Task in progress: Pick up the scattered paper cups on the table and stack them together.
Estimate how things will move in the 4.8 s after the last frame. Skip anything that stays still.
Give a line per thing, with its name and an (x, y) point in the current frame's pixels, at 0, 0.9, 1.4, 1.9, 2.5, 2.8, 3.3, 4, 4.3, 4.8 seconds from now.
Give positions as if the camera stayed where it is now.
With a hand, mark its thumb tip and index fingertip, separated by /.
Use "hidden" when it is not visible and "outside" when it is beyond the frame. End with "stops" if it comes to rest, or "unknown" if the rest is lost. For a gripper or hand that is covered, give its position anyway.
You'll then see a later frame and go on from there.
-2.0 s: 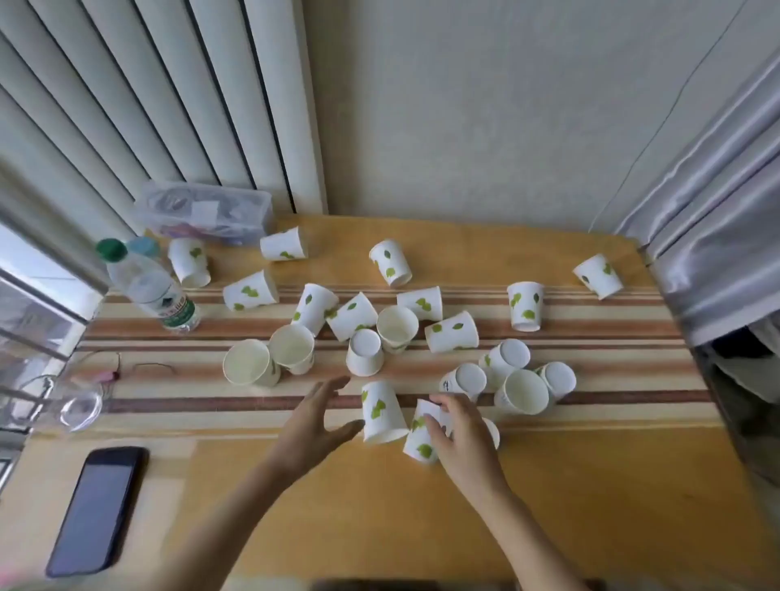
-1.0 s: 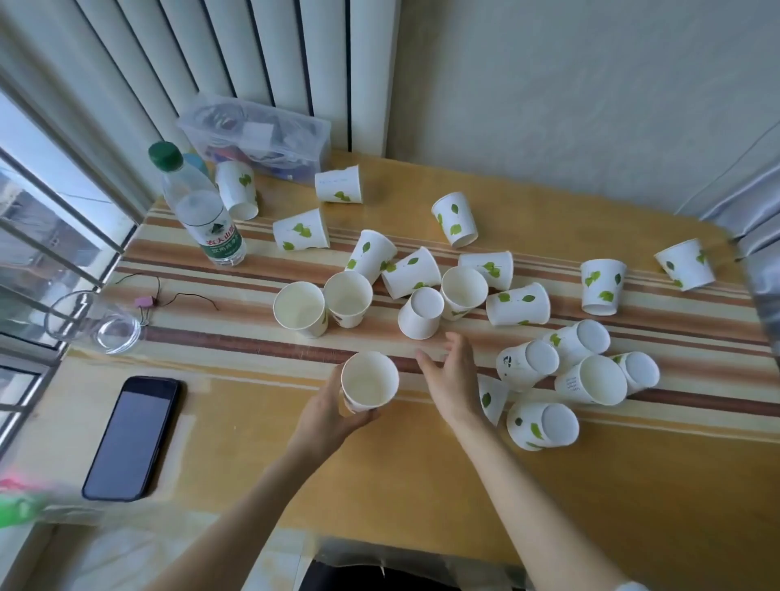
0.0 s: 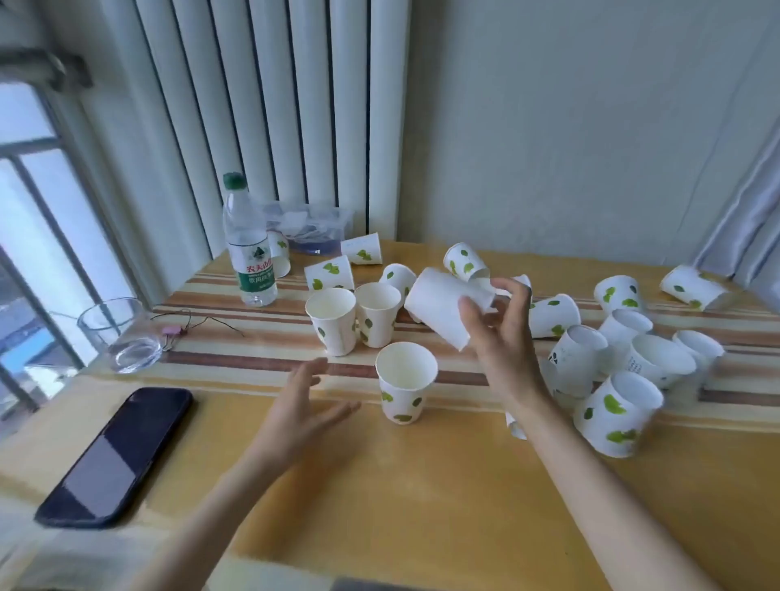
leaf-print paper cup: (405, 384) (405, 384) (405, 384) (405, 384) (406, 408) stops
leaf-print paper cup: (333, 320) (316, 316) (407, 344) (410, 362) hidden hidden hidden hidden hidden hidden
leaf-print paper cup: (516, 424) (516, 424) (523, 394) (516, 385) (409, 356) (409, 357) (409, 357) (409, 357) hidden hidden
leaf-print paper cup: (378, 313) (378, 313) (378, 313) (378, 313) (378, 313) (378, 313) (377, 306) (370, 285) (416, 316) (414, 362)
leaf-print paper cup: (434, 299) (434, 299) (434, 299) (434, 299) (434, 299) (434, 299) (434, 298) (446, 277) (476, 276) (448, 292)
leaf-print paper cup: (485, 308) (485, 308) (485, 308) (485, 308) (485, 308) (485, 308) (500, 301) (532, 302) stops
left hand: (360, 404)/(332, 361) (342, 333)/(315, 301) (433, 370)/(392, 290) (428, 390)/(383, 320) (409, 405)/(397, 369) (385, 392)/(373, 360) (397, 318)/(344, 275) (386, 281)/(354, 247) (433, 330)/(402, 265) (432, 386)/(406, 327)
right hand: (461, 300)/(479, 282) (384, 358)/(379, 328) (511, 374)/(550, 353) (507, 369)/(535, 351) (400, 374)/(421, 319) (434, 335)/(435, 312) (433, 285)/(477, 302) (439, 275)/(470, 253) (470, 282)/(508, 242) (445, 320)/(479, 258)

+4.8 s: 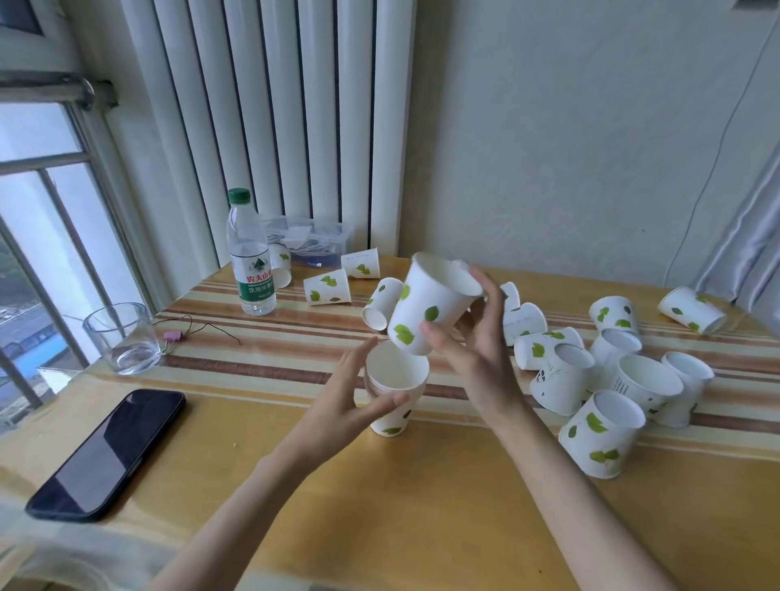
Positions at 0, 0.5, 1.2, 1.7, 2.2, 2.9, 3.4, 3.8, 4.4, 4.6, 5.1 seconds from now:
leaf-print paper cup: (430, 303) (389, 355) (390, 362) (390, 362) (390, 362) hidden hidden hidden hidden hidden hidden
leaf-print paper cup: (383, 303) (383, 303) (383, 303) (393, 298) (383, 265) (394, 358) hidden hidden hidden hidden hidden
leaf-print paper cup: (524, 322) (524, 322) (514, 312) (494, 311) (462, 292) (459, 308) (390, 350) stops
leaf-print paper cup: (327, 288) (327, 288) (327, 288) (327, 288) (327, 288) (327, 288) (327, 288) (327, 288) (336, 286) (337, 281) (363, 266)
leaf-print paper cup: (460, 276) (460, 276) (460, 276) (460, 276) (460, 276) (460, 276) (460, 276) (460, 276) (451, 274) (451, 275) (443, 264)
left hand: (409, 395)/(389, 337) (389, 407)/(377, 370) (378, 301)/(354, 288) (400, 307)/(375, 292) (387, 284)/(357, 223) (409, 379)/(359, 301) (396, 414)/(382, 371) (339, 347)/(343, 332) (348, 301)/(341, 261) (340, 296)/(337, 255) (371, 266)/(343, 228)
right hand: (423, 330)/(459, 271) (382, 386)/(396, 327) (490, 305)/(502, 299) (485, 315)/(511, 303) (452, 286)/(467, 260) (451, 311)/(478, 270) (391, 354)/(405, 313) (434, 305)/(426, 300) (438, 274)/(456, 256) (449, 277)/(455, 251) (440, 250)/(463, 224)

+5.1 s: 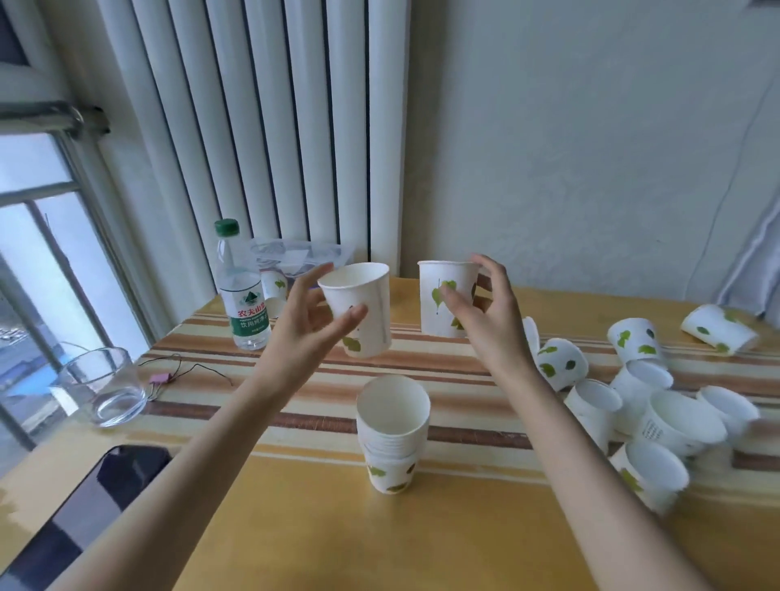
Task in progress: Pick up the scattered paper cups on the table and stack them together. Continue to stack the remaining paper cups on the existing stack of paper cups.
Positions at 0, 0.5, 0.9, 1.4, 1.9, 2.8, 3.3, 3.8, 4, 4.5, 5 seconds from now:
leaf-print paper cup: (391, 470) (391, 470) (393, 474) (393, 478) (348, 410) stops
leaf-print paper cup: (358, 308) (408, 400) hidden hidden hidden hidden hidden hidden hidden hidden hidden
leaf-print paper cup: (447, 297) (464, 324) (417, 356) (393, 399) (346, 342) (338, 338) (338, 338) (338, 338) hidden hidden hidden
panda-print paper cup: (591, 411) (591, 411) (591, 411) (591, 411) (591, 411) (591, 411) (587, 415) (398, 371) (326, 340) (348, 327) (343, 344)
leaf-print paper cup: (648, 474) (648, 474) (648, 474) (648, 474) (648, 474) (634, 479) (685, 474) (489, 381) (445, 361) (454, 368) (409, 322)
left hand: (367, 310)/(336, 264) (411, 438)/(385, 356) (412, 478)/(386, 409) (408, 474)/(382, 415) (356, 412)/(348, 372) (572, 453)/(541, 408) (611, 443)/(565, 407) (430, 413)/(370, 367) (339, 353)/(300, 310) (358, 337)/(341, 264) (356, 376)/(315, 314)
right hand: (444, 285)/(468, 253) (469, 325)/(500, 280) (418, 385)/(449, 327) (401, 409)/(400, 366) (349, 350)/(366, 320) (595, 510)/(671, 462) (649, 496)/(693, 467) (502, 398)/(512, 367) (463, 369)/(484, 339) (476, 363)/(487, 341) (423, 317)/(443, 290)

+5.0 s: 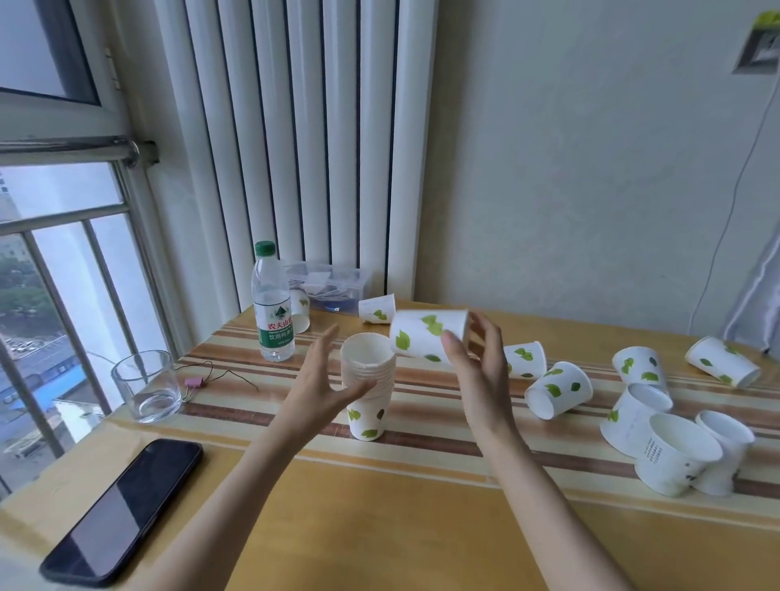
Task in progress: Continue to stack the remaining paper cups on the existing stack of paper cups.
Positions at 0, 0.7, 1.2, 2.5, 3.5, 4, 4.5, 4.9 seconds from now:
leaf-print paper cup: (429, 335) (361, 350) (373, 344) (373, 344) hidden hidden hidden hidden
leaf-print paper cup: (524, 361) (524, 361) (524, 361) (502, 359) (373, 327) (367, 342) hidden hidden
leaf-print paper cup: (558, 390) (558, 390) (566, 387) (556, 382) (459, 331) (434, 298) (376, 332) (369, 336)
left hand: (379, 384)/(342, 327) (371, 406)/(354, 374) (439, 426)/(439, 400) (513, 379)/(486, 366) (394, 343)/(356, 288) (378, 359)/(345, 322) (372, 391)/(358, 362) (362, 396)/(334, 362)
right hand: (441, 331)/(459, 309) (351, 343)/(358, 316) (536, 394)/(532, 383) (550, 367)/(575, 352) (454, 328)/(477, 303) (427, 299)/(456, 272) (366, 342)/(386, 301) (377, 346)/(397, 315)

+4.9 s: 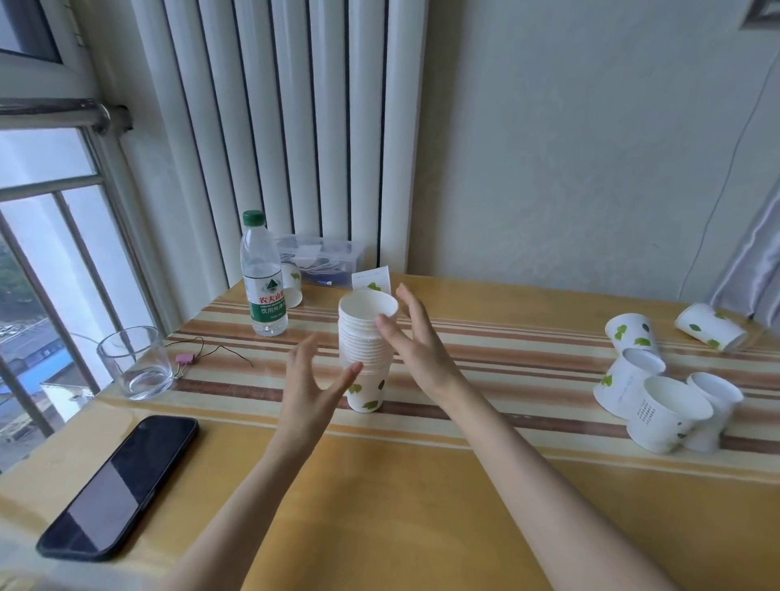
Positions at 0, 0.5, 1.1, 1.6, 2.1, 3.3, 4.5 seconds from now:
leaf-print paper cup: (366, 394) (366, 394) (366, 394) (366, 394) (366, 394) (364, 391) (452, 344)
leaf-print paper cup: (628, 381) (628, 381) (628, 381) (591, 382) (479, 393) (363, 303) hidden
panda-print paper cup: (667, 414) (674, 409) (685, 416) (682, 426) (545, 374) (395, 248) (464, 268)
left hand: (359, 366)/(328, 333) (543, 412)/(535, 380) (636, 388)/(609, 337) (613, 378)/(577, 358) (492, 425)/(461, 382) (381, 355)/(355, 311) (468, 306)/(453, 278)
right hand: (374, 315)/(392, 284) (647, 419)/(672, 406) (674, 411)/(730, 403) (670, 417)/(721, 403) (538, 386)/(570, 348) (385, 250)/(423, 211) (468, 277)/(470, 268)

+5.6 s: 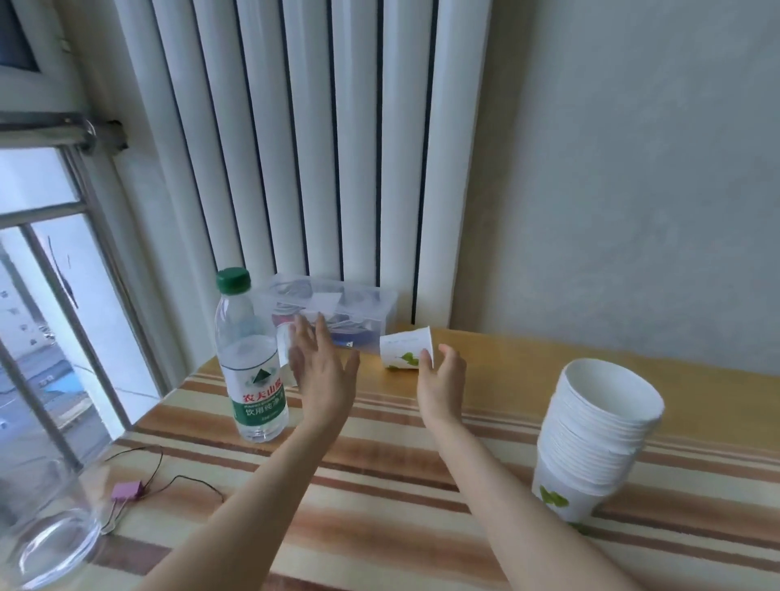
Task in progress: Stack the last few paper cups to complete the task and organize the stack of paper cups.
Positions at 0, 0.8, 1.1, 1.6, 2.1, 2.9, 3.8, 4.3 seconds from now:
leaf-print paper cup: (407, 349) (433, 358) (634, 355) (627, 399) (672, 403) hidden hidden hidden
leaf-print paper cup: (288, 351) (363, 351) (413, 384) (458, 401) (639, 316) (615, 378) stops
left hand: (353, 343)/(313, 309) (385, 365)/(364, 345) (441, 415)/(413, 375) (503, 436)/(421, 341) (699, 346)/(596, 243) outside outside outside/(755, 376)
right hand: (426, 349)/(436, 346) (441, 351)/(437, 352) (624, 334)/(609, 289) (589, 411)/(561, 361) outside outside outside outside

